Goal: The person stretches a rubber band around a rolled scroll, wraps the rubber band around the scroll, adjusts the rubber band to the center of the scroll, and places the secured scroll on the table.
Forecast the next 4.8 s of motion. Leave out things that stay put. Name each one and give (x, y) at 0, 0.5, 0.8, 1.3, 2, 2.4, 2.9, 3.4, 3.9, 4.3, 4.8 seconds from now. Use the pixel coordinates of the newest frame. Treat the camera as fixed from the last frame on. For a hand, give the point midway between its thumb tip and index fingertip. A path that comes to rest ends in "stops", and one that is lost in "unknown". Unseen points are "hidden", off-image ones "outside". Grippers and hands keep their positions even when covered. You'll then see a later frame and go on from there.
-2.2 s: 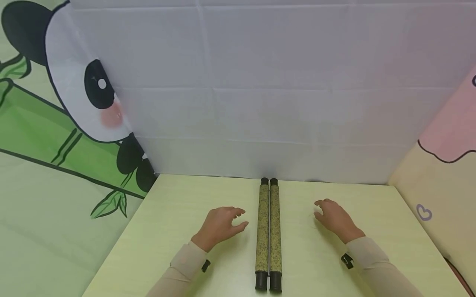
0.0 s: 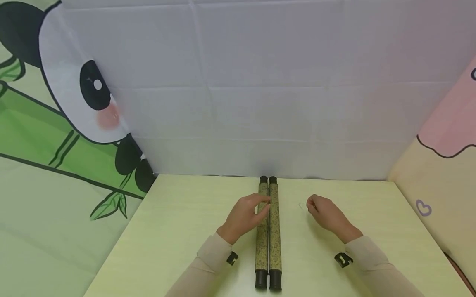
white rubber band: (304, 208) (293, 209) (289, 206) (288, 212) (290, 213) (288, 212) (287, 212) (288, 214) (297, 218) stops
left hand: (264, 202) (272, 198) (276, 203) (278, 215) (277, 214) (278, 212) (278, 212) (279, 212) (276, 191) (268, 184) (266, 185)
right hand: (302, 206) (289, 202) (285, 204) (284, 205) (285, 206) (282, 204) (281, 211) (283, 213) (289, 213) stops

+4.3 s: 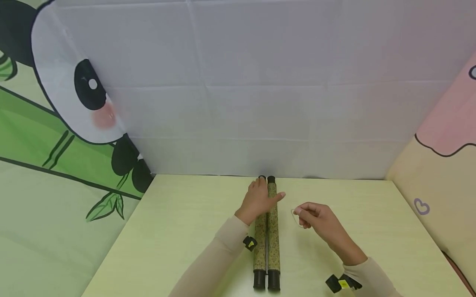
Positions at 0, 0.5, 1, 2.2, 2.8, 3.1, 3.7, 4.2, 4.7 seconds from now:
rolled green-gold scroll with black ends: (267, 229) (267, 229) (267, 229) (272, 229) (278, 212) (276, 213) (272, 218) (269, 217) (271, 201)
white rubber band: (297, 218) (298, 218) (298, 218) (303, 218) (309, 198) (306, 199) (304, 208) (300, 215) (300, 216)
left hand: (266, 184) (264, 185) (264, 188) (267, 198) (268, 186) (266, 186) (270, 197) (266, 185) (268, 169)
right hand: (288, 213) (289, 213) (289, 214) (295, 214) (300, 194) (297, 195) (294, 203) (291, 210) (292, 210)

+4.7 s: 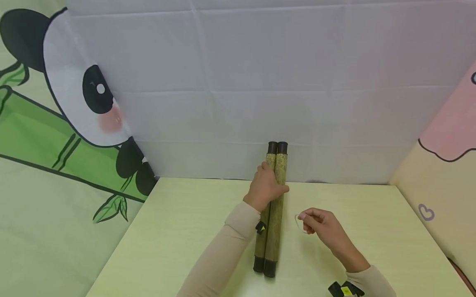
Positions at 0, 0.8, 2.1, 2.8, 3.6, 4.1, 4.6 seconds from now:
rolled green-gold scroll with black ends: (271, 209) (271, 194) (276, 188) (269, 187) (271, 192) (272, 191) (291, 190)
white rubber band: (300, 224) (302, 224) (304, 215) (299, 209) (292, 197) (294, 188) (310, 181)
left hand: (270, 175) (267, 162) (264, 160) (260, 161) (264, 166) (266, 167) (278, 167)
right hand: (292, 218) (292, 218) (295, 209) (288, 203) (278, 194) (281, 189) (303, 174)

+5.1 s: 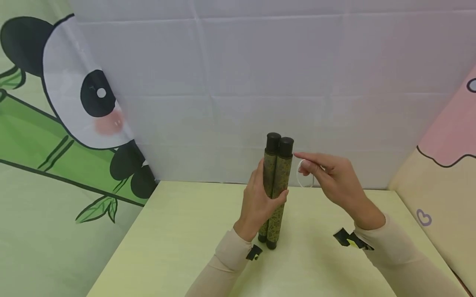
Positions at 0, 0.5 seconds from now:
rolled green-gold scroll with black ends: (274, 198) (267, 205)
white rubber band: (306, 173) (286, 167)
right hand: (292, 161) (276, 155)

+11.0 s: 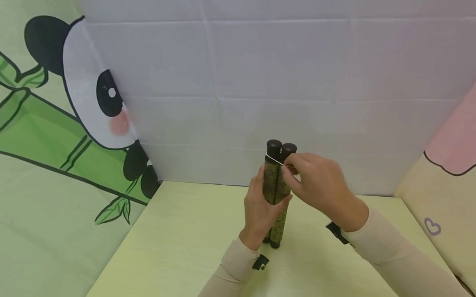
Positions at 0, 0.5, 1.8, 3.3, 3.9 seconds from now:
rolled green-gold scroll with black ends: (277, 200) (276, 200) (276, 201) (268, 214) (268, 214)
white rubber band: (276, 160) (289, 158) (293, 165) (294, 171) (292, 174)
left hand: (271, 179) (271, 180) (269, 181) (264, 193) (263, 191)
right hand: (282, 169) (302, 163) (302, 170) (317, 155) (323, 169)

